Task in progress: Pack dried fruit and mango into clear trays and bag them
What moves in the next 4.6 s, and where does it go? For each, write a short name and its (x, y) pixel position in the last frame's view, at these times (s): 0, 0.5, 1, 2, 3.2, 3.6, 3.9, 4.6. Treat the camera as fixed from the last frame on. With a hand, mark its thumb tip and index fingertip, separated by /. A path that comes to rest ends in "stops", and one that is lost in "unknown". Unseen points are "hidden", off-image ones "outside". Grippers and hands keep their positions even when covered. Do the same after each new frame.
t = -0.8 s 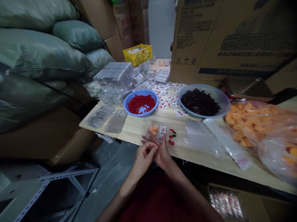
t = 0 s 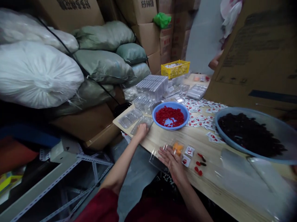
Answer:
clear compartment tray: (188, 157) (188, 157) (188, 157) (190, 152) (189, 156) (207, 158) (202, 156) (221, 173)
clear plastic lid: (162, 158) (177, 160) (199, 163) (190, 152) (189, 155) (207, 157) (201, 155) (221, 172)
clear plastic bag: hidden hidden hidden hidden (235, 168) (235, 170) (235, 168) (242, 175)
left hand: (146, 128)/(147, 129) (168, 150)/(169, 141) (193, 172)/(190, 147) (178, 143)/(175, 142) (181, 157)/(181, 153) (199, 158)/(197, 153) (194, 157)/(192, 153) (213, 176)/(207, 170)
right hand: (167, 150)/(165, 146) (187, 178)/(180, 163) (227, 171)/(228, 171) (202, 160)/(209, 154) (235, 181)/(242, 188) (240, 182)/(242, 186) (241, 182)/(240, 181) (249, 180)/(249, 182)

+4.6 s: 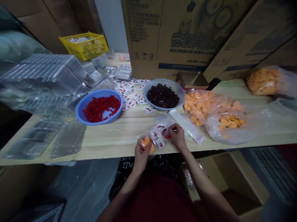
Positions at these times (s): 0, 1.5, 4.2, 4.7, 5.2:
clear compartment tray: (155, 136) (168, 133) hidden hidden hidden
clear plastic lid: (155, 136) (168, 132) hidden hidden hidden
clear compartment tray: hidden hidden (29, 143) (40, 137) (38, 136)
left hand: (151, 143)/(148, 140) (163, 144)/(162, 139) (38, 145)/(39, 143) (46, 139)/(41, 138) (38, 135)/(37, 135)
right hand: (170, 129)/(170, 130) (158, 137)/(158, 141) unknown

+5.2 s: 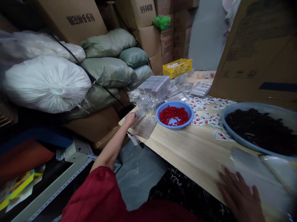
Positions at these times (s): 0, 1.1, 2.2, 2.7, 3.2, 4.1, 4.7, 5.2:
clear compartment tray: (138, 117) (202, 152) stops
dark dried fruit piece: hidden hidden (258, 133) (243, 144) (232, 147) (214, 153) stops
red dried fruit piece: hidden hidden hidden hidden hidden hidden (203, 145) (212, 159)
dark dried fruit piece: hidden hidden hidden hidden hidden hidden (265, 136) (270, 142)
left hand: (138, 117)/(137, 117) (182, 119)/(184, 119) (179, 114)/(179, 113) (216, 158)/(216, 160) (175, 123)/(175, 122) (180, 124)/(180, 124) (205, 146)/(206, 147) (191, 133)/(193, 130)

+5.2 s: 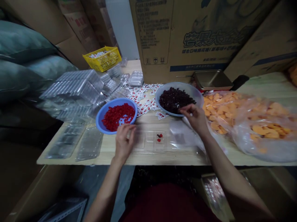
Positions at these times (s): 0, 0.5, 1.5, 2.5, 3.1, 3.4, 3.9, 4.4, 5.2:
small white and red sachet: hidden hidden hidden hidden hidden hidden hidden (158, 113) (153, 137)
dark dried fruit piece: (180, 111) (162, 141) stops
red dried fruit piece: hidden hidden hidden hidden (129, 121) (142, 132) (163, 150) stops
left hand: (134, 130)/(135, 127) (123, 127)/(124, 126) (124, 126)/(125, 125) (125, 122)/(126, 121) (130, 122)/(131, 119) (162, 149)/(164, 150) (135, 139)/(137, 139) (159, 115)/(160, 114) (151, 138)/(150, 140)
right hand: (179, 112)/(179, 112) (170, 139)/(168, 140) (177, 114)/(176, 112) (177, 107)/(177, 108) (165, 152)/(160, 148) (171, 150)/(166, 146) (164, 156)/(159, 150) (172, 140)/(168, 137) (163, 128)/(161, 128)

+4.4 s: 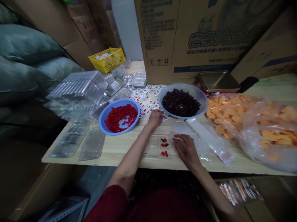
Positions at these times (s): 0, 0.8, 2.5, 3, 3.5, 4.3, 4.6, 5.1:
orange mango slice: hidden hidden hidden (273, 135) (279, 147) (141, 141) (141, 137) (142, 136)
small white and red sachet: (161, 115) (156, 139) (153, 138) stops
left hand: (163, 117)/(164, 116) (154, 140)/(153, 142) (137, 121)/(136, 118) unknown
right hand: (176, 144)/(171, 140) (167, 131)/(164, 130) (247, 139)/(259, 130) (275, 137)/(276, 135) (279, 149)/(282, 145) (144, 143)/(143, 144) (148, 146)/(143, 146) outside

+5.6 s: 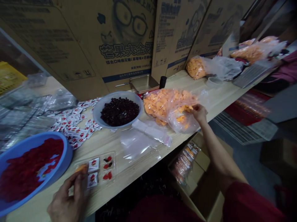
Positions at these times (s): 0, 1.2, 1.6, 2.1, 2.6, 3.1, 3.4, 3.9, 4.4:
clear plastic lid: hidden hidden hidden hidden hidden outside outside (77, 202) (101, 175)
orange mango slice: (188, 109) (70, 189) (77, 186) (84, 182) (89, 182) (94, 182) stops
left hand: (82, 177)/(79, 174) (51, 203)/(55, 190) (73, 189)/(82, 176) (70, 193)/(78, 186) (71, 197)/(69, 182) outside outside outside/(65, 220) (75, 178)/(74, 173)
right hand: (190, 108)/(192, 108) (71, 193)/(65, 194) (81, 183)/(78, 187) (82, 187)/(79, 194) (84, 183)/(82, 175) (116, 179)/(105, 164) (112, 182)/(107, 166) (91, 191)/(94, 181) (116, 161)/(119, 154)

